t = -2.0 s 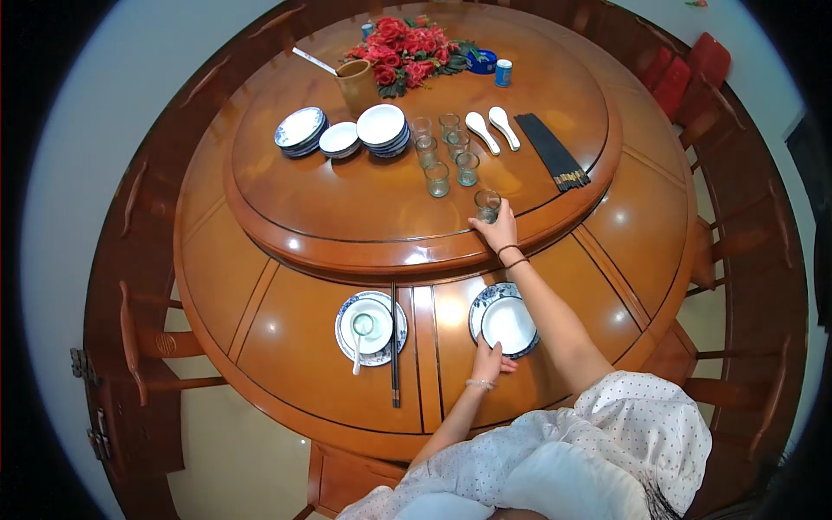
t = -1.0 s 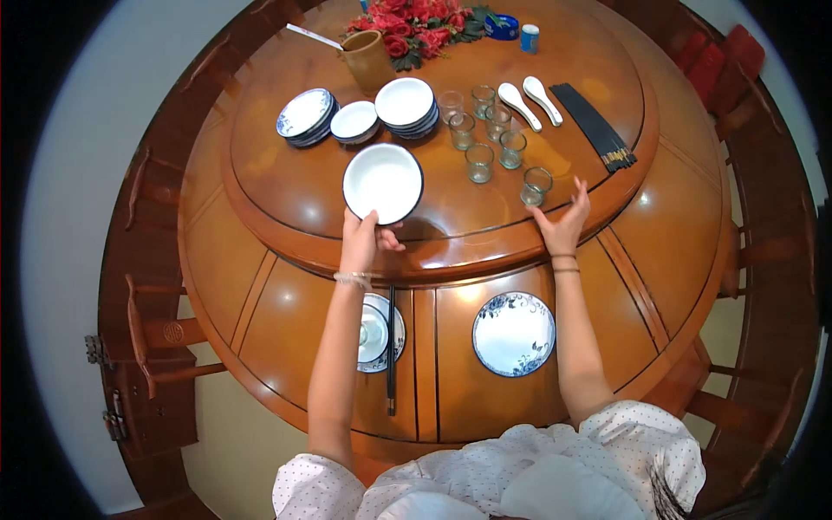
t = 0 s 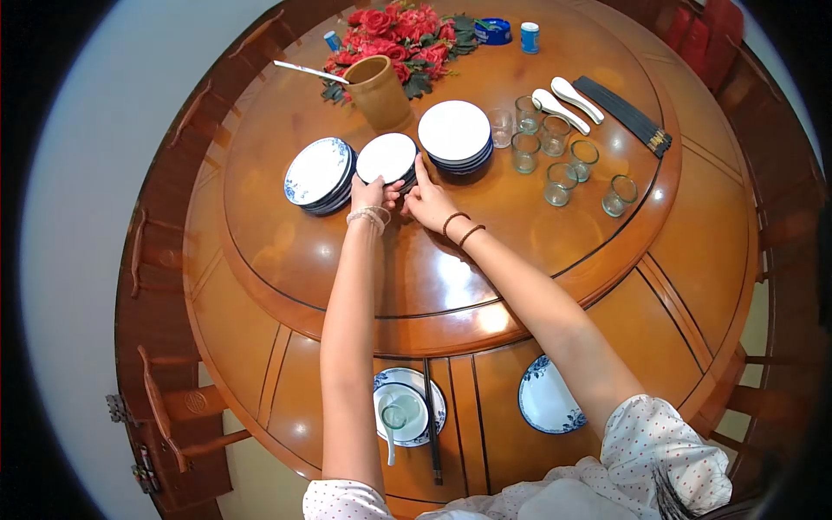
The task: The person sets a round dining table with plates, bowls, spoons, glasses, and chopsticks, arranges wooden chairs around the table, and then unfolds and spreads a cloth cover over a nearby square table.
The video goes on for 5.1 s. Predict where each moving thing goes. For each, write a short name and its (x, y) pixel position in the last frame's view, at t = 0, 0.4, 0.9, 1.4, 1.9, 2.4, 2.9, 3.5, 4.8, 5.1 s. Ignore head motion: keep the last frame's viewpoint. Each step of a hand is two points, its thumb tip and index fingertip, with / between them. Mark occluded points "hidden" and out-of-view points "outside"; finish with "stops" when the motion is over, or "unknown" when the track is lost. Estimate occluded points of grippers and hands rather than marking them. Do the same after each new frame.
white bowl with blue rim: (386, 159) (406, 150) stops
blue floral plate: (554, 395) (554, 395) (566, 397) (508, 449) (359, 272) (349, 195) (334, 133) stops
white ceramic spoon: (389, 435) (389, 435) (389, 435) (389, 435) (389, 435) (389, 435) (389, 435) (389, 435) (479, 505) (631, 284)
pair of black chopsticks: (432, 421) (432, 421) (432, 421) (432, 421) (432, 421) (432, 421) (432, 421) (432, 421) (558, 430) (723, 269)
left hand: (380, 175)/(378, 169) (417, 207)/(372, 197) (533, 419)/(520, 411) (485, 469)/(465, 454) (342, 310)/(327, 293) (326, 219)/(323, 209) (333, 290)/(300, 275) outside (500, 497)/(502, 496) (638, 311)/(625, 327)
right hand: (407, 198)/(423, 156) (490, 286)/(487, 249) (563, 294)/(565, 262) (587, 303)/(589, 282) (411, 285)/(428, 241) (380, 199)/(392, 175) (432, 333)/(437, 292) (414, 360)/(411, 323) (598, 476)/(593, 467) (748, 323)/(743, 316)

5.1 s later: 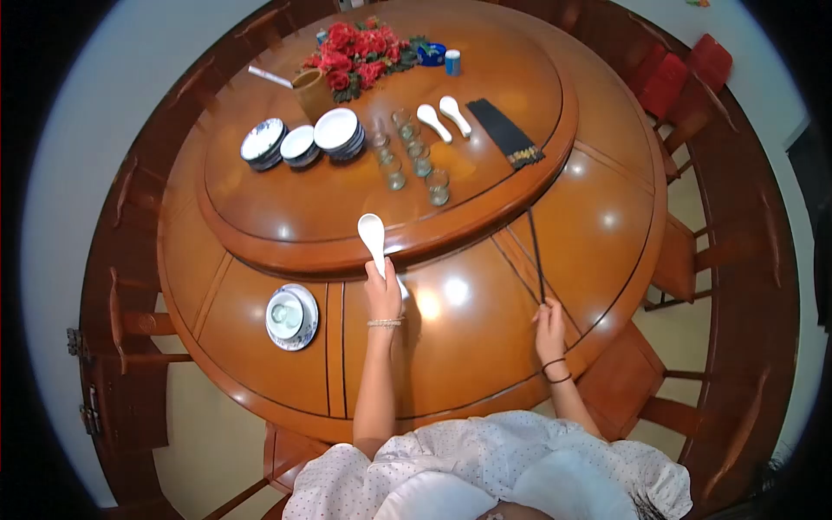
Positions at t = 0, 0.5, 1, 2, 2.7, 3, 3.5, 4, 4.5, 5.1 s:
white ceramic spoon: (373, 240) (436, 122) (425, 116) (426, 124) stops
pair of black chopsticks: (537, 260) (510, 124) (507, 127) (488, 129) (484, 129) (473, 126) stops
left hand: (388, 260)/(385, 270) (456, 139)/(441, 145) (438, 123)/(425, 129) (469, 123)/(443, 108) (511, 173)/(503, 155) (507, 176)/(501, 158) (494, 165)/(489, 154) stops
right hand: (543, 307)/(542, 301) (520, 134)/(525, 137) (513, 133)/(516, 129) (500, 137)/(503, 139) (495, 141)/(498, 142) (489, 138)/(493, 139) (485, 145)/(486, 134) stops

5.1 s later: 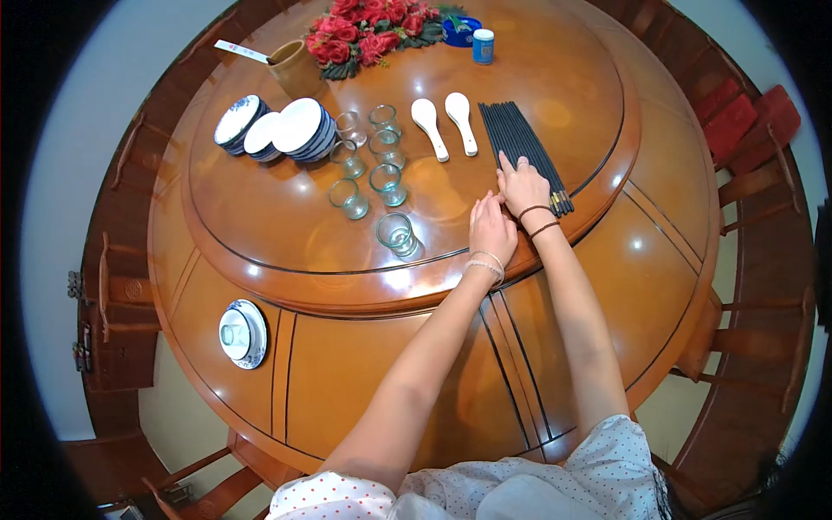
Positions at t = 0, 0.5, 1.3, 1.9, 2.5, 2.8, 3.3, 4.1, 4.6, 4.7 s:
clear drinking glass: (231, 334) (231, 334) (230, 329) (386, 236) (436, 210) stops
white bowl with blue rim: (235, 334) (235, 334) (237, 335) (243, 335) (221, 304) (219, 248) (257, 146) (292, 141) stops
left hand: (504, 216)/(500, 198) (360, 425)/(358, 418) (235, 348)/(238, 341) (236, 349)/(238, 337) (214, 320)/(215, 307) (208, 267)/(213, 256) (247, 161)/(249, 151) (261, 167)/(273, 169) (215, 342)/(221, 339) (220, 334)/(225, 327)
right hand: (501, 173)/(505, 155) (371, 345)/(383, 347) (222, 339)/(223, 322) (326, 248)/(359, 242) (309, 291)/(313, 293) (320, 291)/(325, 291) (255, 167)/(280, 144) (267, 207)/(284, 184) (243, 343)/(255, 326) (252, 336)/(263, 318)

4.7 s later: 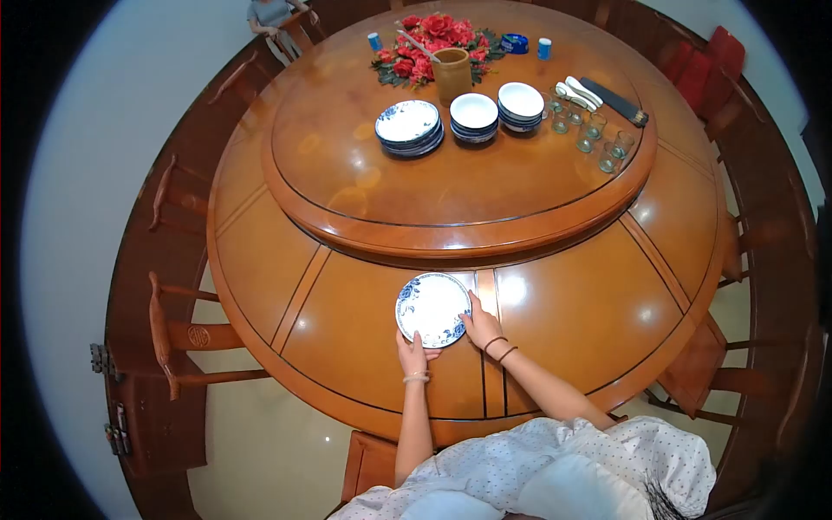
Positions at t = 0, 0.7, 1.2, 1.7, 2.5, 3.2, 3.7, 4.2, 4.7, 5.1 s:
blue floral plate: (433, 309) (410, 192) (406, 117) (405, 119) (405, 117) (405, 117) (405, 117) hidden hidden hidden
left hand: (413, 331)/(406, 325) (385, 215)/(376, 203) (381, 125)/(379, 124) (382, 128)/(374, 131) (416, 422)/(415, 443) (596, 389)/(587, 410) (625, 340)/(614, 358) (679, 352)/(665, 366) (780, 429)/(787, 417) unknown
right hand: (462, 316)/(473, 291) (444, 205)/(457, 181) (429, 125)/(445, 113) (427, 124)/(442, 110) (646, 406)/(646, 416) (702, 415)/(700, 423) (680, 473)/(677, 483) (695, 487)/(689, 496) (734, 497)/(729, 501) outside

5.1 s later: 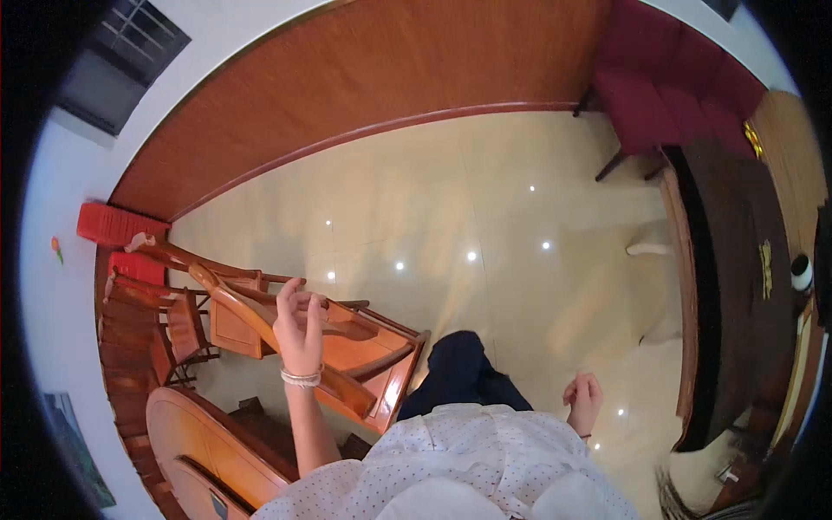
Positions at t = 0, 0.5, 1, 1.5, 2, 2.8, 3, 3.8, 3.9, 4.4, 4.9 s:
wooden chair: hidden (159, 354) (159, 354) (159, 354) (159, 354) (159, 354) (159, 354) (156, 345) (158, 347) (157, 351) (167, 379)
left hand: (310, 298)/(294, 279) (363, 248)/(357, 252) (320, 139)/(315, 151) (236, 180)/(237, 197) (151, 173)/(149, 178) (112, 255)/(113, 261) (104, 270)/(104, 275) (103, 317)/(105, 321) (104, 317)/(104, 321) (101, 318)/(100, 315) (105, 346)/(104, 342)
right hand: (579, 372)/(574, 389) (538, 139)/(537, 140) (380, 64)/(378, 66) (222, 111)/(220, 114) (176, 152)/(177, 154) (119, 230)/(121, 231) (117, 245)/(119, 245) (94, 336)/(96, 339) (95, 341)/(98, 344) (96, 349)/(98, 349) (102, 375)/(103, 375)

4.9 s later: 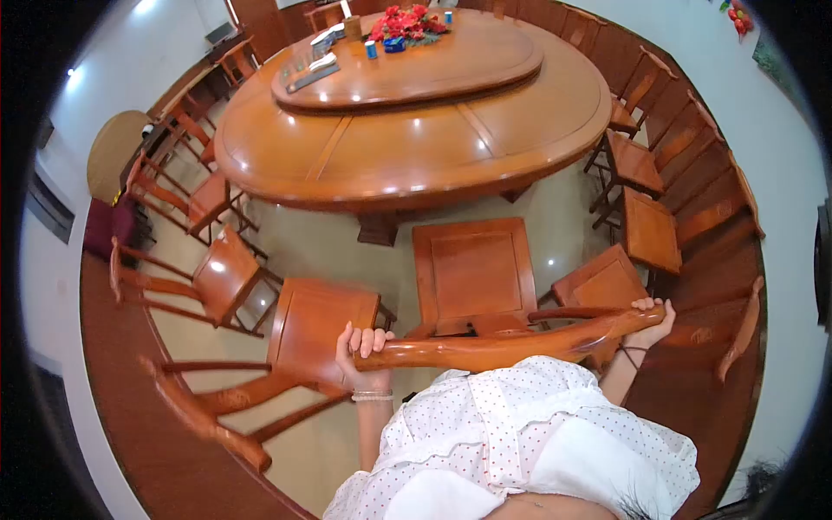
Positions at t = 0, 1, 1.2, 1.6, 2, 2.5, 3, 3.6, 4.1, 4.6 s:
wooden chair: (481, 305) (477, 264) (479, 268) (474, 256) (467, 243) stops
wooden chair: (302, 354) (302, 354) (302, 354) (302, 354) (302, 354) (299, 350) (311, 362) (308, 368) (316, 333) (318, 329)
left hand: (345, 327)/(352, 355) (359, 179)/(360, 195) (358, 176)/(361, 192) (345, 226)/(355, 224) outside (215, 490)/(213, 483) (133, 387)/(141, 379) (132, 338)/(132, 348) (134, 321)/(136, 333) (133, 323)/(135, 335)
right hand: (671, 301)/(659, 303) (621, 172)/(612, 174) (620, 168)/(611, 171) (598, 132)/(591, 140) (251, 359)/(248, 359) (228, 464)/(201, 453) (231, 437)/(235, 427) (271, 467)/(263, 461) (262, 441)/(255, 433) (247, 451)/(239, 442)

